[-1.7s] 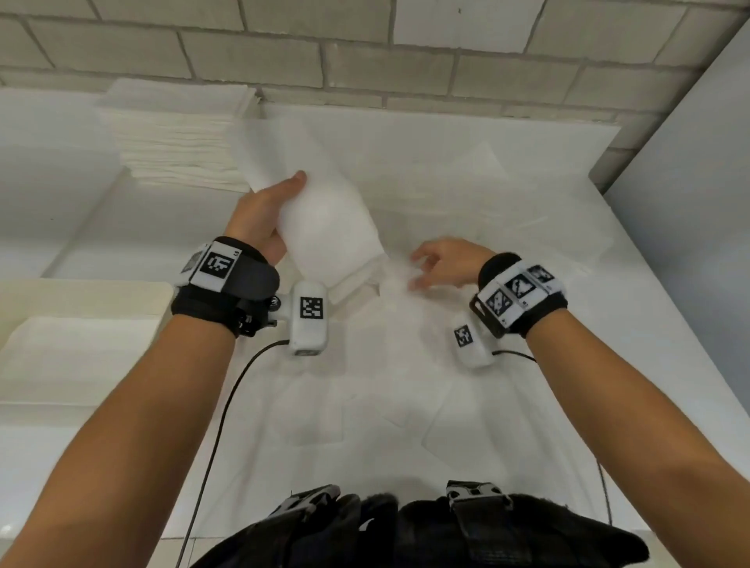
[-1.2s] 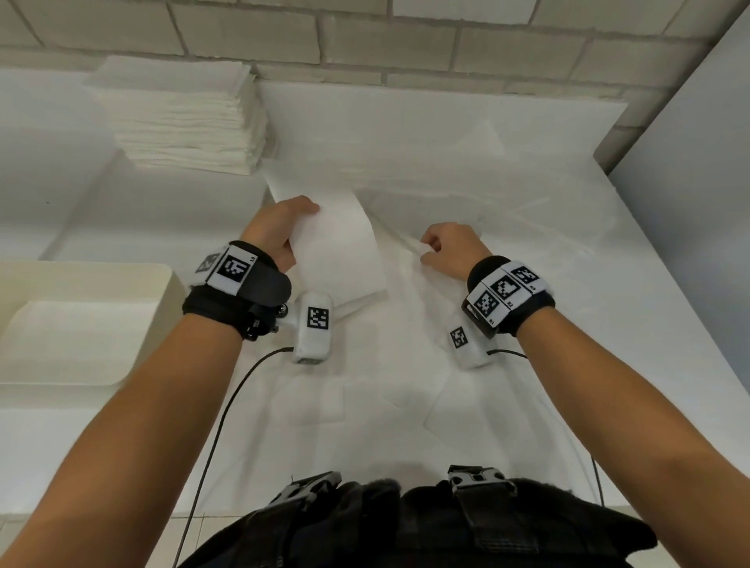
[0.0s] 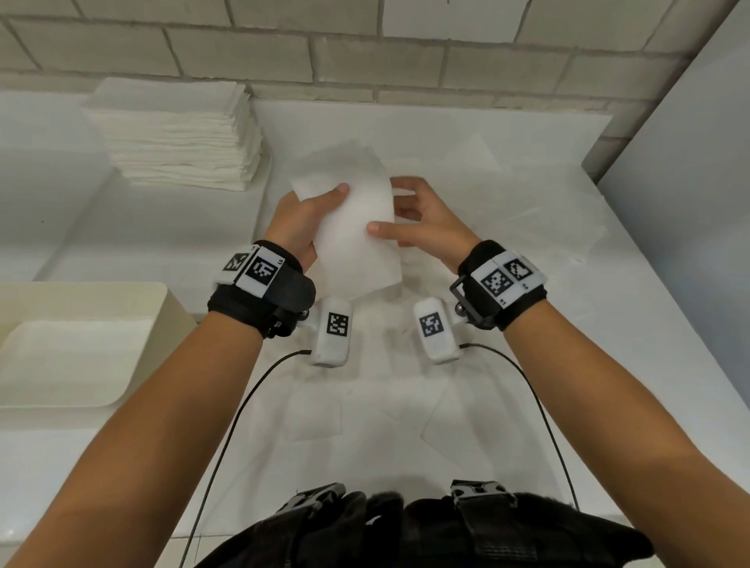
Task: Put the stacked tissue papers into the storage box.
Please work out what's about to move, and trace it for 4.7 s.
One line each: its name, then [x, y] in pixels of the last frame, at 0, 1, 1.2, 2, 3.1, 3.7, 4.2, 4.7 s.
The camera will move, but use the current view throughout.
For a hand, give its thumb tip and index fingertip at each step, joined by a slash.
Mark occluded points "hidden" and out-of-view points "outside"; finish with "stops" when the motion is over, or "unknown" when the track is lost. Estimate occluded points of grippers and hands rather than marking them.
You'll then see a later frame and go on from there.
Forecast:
stack of white tissue papers: [352, 223] [341, 259] [352, 261] [396, 208] [358, 212] [367, 202] [376, 242] [381, 238]
left hand: [349, 192]/[345, 181] [320, 226]/[332, 207] [332, 194]/[349, 221] [383, 181]/[380, 178] [363, 173]/[348, 154] [365, 172]/[361, 160] [371, 206]/[363, 195] [375, 217]/[367, 203]
right hand: [368, 225]/[382, 189] [427, 223]/[428, 218] [442, 136]/[434, 126] [436, 180]/[429, 176] [373, 173]/[408, 124] [373, 231]/[374, 189] [382, 290]/[382, 271] [372, 289]/[380, 256]

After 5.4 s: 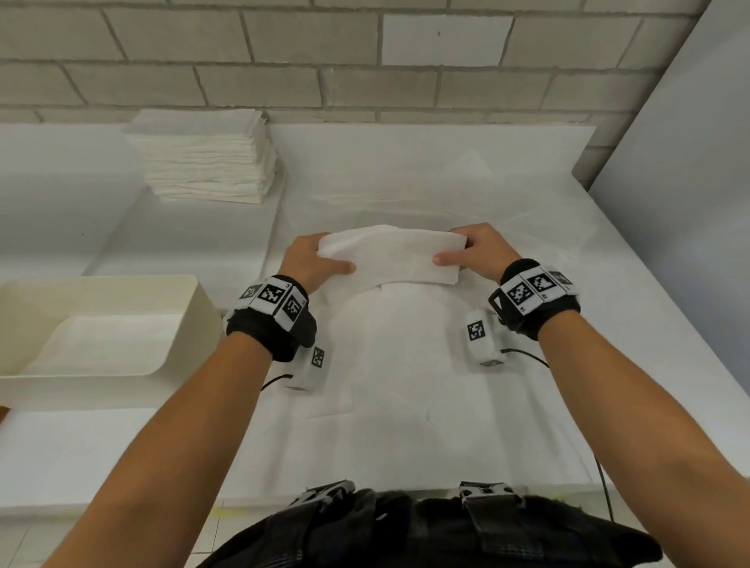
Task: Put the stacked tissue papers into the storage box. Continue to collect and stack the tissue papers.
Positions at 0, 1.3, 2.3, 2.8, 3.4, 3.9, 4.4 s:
stack of white tissue papers: [390, 255] [391, 257] [220, 131] [76, 233] [114, 344] [105, 345] [102, 346]
left hand: [356, 264]/[346, 246] [357, 274]/[338, 260] [141, 152]/[150, 131] outside/[10, 224] [31, 337]/[53, 325] [39, 324]/[14, 318] [46, 305]/[16, 309]
right hand: [434, 261]/[437, 256] [429, 274]/[431, 256] [268, 134]/[264, 109] [140, 194]/[131, 171] [145, 321]/[156, 309] [154, 320]/[166, 308] [147, 322]/[164, 307]

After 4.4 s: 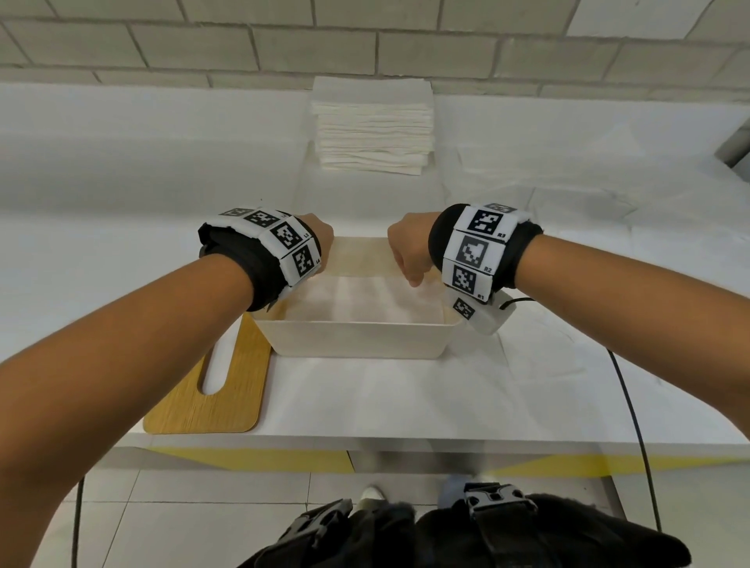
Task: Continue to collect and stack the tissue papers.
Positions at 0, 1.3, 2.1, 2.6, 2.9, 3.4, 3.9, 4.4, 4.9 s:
stack of white tissue papers: hidden hidden [544, 257] [568, 169] [538, 208] [522, 223] [590, 192] [611, 193] [613, 217]
left hand: [311, 262]/[312, 262] [573, 235]/[543, 244] [513, 222]/[476, 206] [551, 155]/[528, 187] [534, 190]/[520, 181] [517, 213]/[517, 210] [572, 186]/[565, 192] [594, 169]/[612, 173] [587, 199]/[577, 198]
right hand: [406, 281]/[405, 269] [598, 269]/[592, 238] [569, 254]/[584, 246] [616, 166]/[628, 163] [587, 240]/[577, 216] [587, 222]/[584, 218] [638, 134]/[622, 127] [636, 136]/[615, 140] [619, 180]/[604, 166]

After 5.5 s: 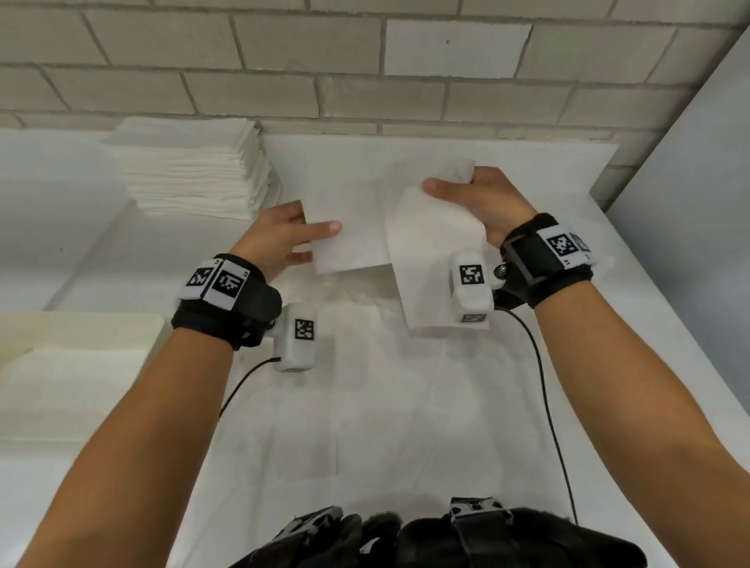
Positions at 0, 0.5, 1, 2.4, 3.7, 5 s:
stack of white tissue papers: [381, 232] [385, 223] [372, 254] [364, 269] [294, 251] [352, 255]
left hand: [338, 227]/[336, 209] [325, 113]/[331, 129] [372, 218]/[365, 210] [333, 228]/[350, 231] [272, 225]/[277, 217] [312, 219]/[291, 195]
right hand: [425, 190]/[422, 185] [384, 180]/[391, 182] [409, 189]/[420, 176] [477, 132]/[485, 124] [420, 278]/[430, 256] [394, 277]/[388, 258]

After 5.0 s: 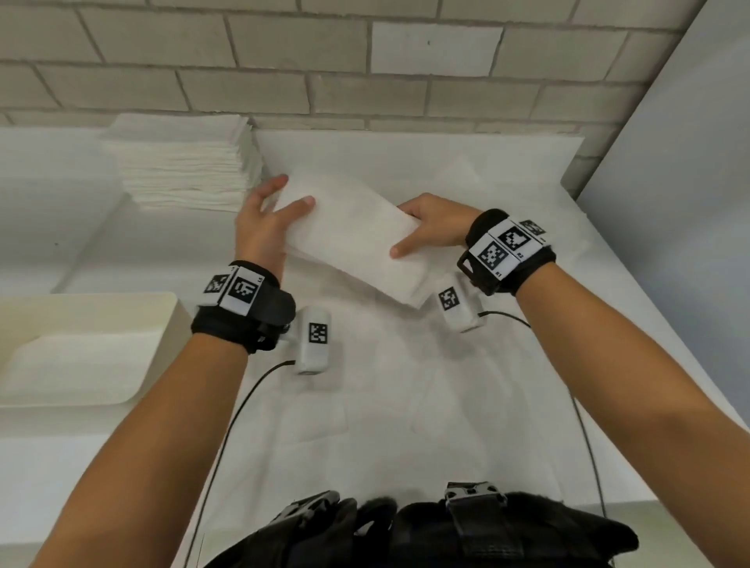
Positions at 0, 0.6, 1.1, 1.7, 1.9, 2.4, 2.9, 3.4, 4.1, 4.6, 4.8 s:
stack of white tissue papers: [352, 234] [374, 290] [373, 280] [377, 283] [386, 260] [388, 231] [389, 250] [388, 244] [404, 234] [412, 243] [408, 243]
left hand: [315, 199]/[294, 179] [337, 304]/[330, 281] [345, 297]/[334, 277] [339, 291]/[327, 275] [360, 259]/[348, 249] [369, 231]/[375, 214] [383, 262]/[377, 243] [375, 229]/[321, 176] [393, 194]/[391, 116] [418, 204]/[414, 141] [398, 191]/[400, 170]
right hand: [391, 253]/[383, 238] [422, 289]/[420, 269] [409, 281]/[413, 260] [419, 277]/[429, 231] [397, 267]/[387, 225] [392, 232]/[392, 215] [390, 275]/[393, 257] [385, 266]/[393, 245] [388, 253]/[392, 233] [396, 255]/[401, 234] [394, 261]/[396, 240]

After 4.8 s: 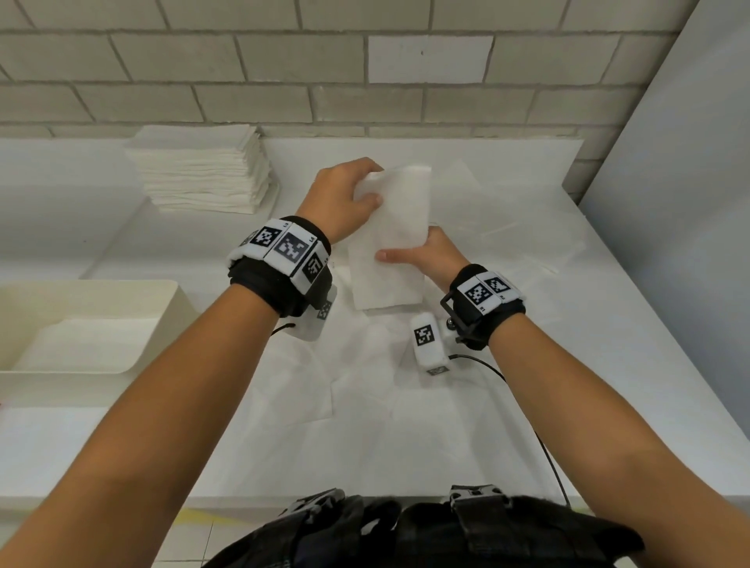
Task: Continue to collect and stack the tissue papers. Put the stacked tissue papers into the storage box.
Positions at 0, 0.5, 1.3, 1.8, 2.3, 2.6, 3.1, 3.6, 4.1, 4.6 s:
stack of white tissue papers: [390, 238] [380, 264] [378, 270] [374, 280] [376, 278] [370, 284] [327, 219] [147, 221] [76, 318] [85, 337]
left hand: [377, 187]/[381, 168] [334, 274]/[334, 257] [351, 284]/[343, 270] [343, 292]/[342, 275] [356, 290]/[351, 272] [340, 285]/[340, 275] [288, 221]/[282, 206] [83, 222]/[70, 157] [21, 313]/[51, 283] [25, 322]/[52, 308]
right hand: [377, 255]/[383, 237] [424, 269]/[425, 251] [408, 279]/[410, 254] [406, 283]/[405, 267] [402, 290]/[404, 273] [401, 287]/[401, 276] [369, 218]/[367, 202] [199, 218]/[202, 198] [106, 321]/[124, 295] [127, 326]/[151, 306]

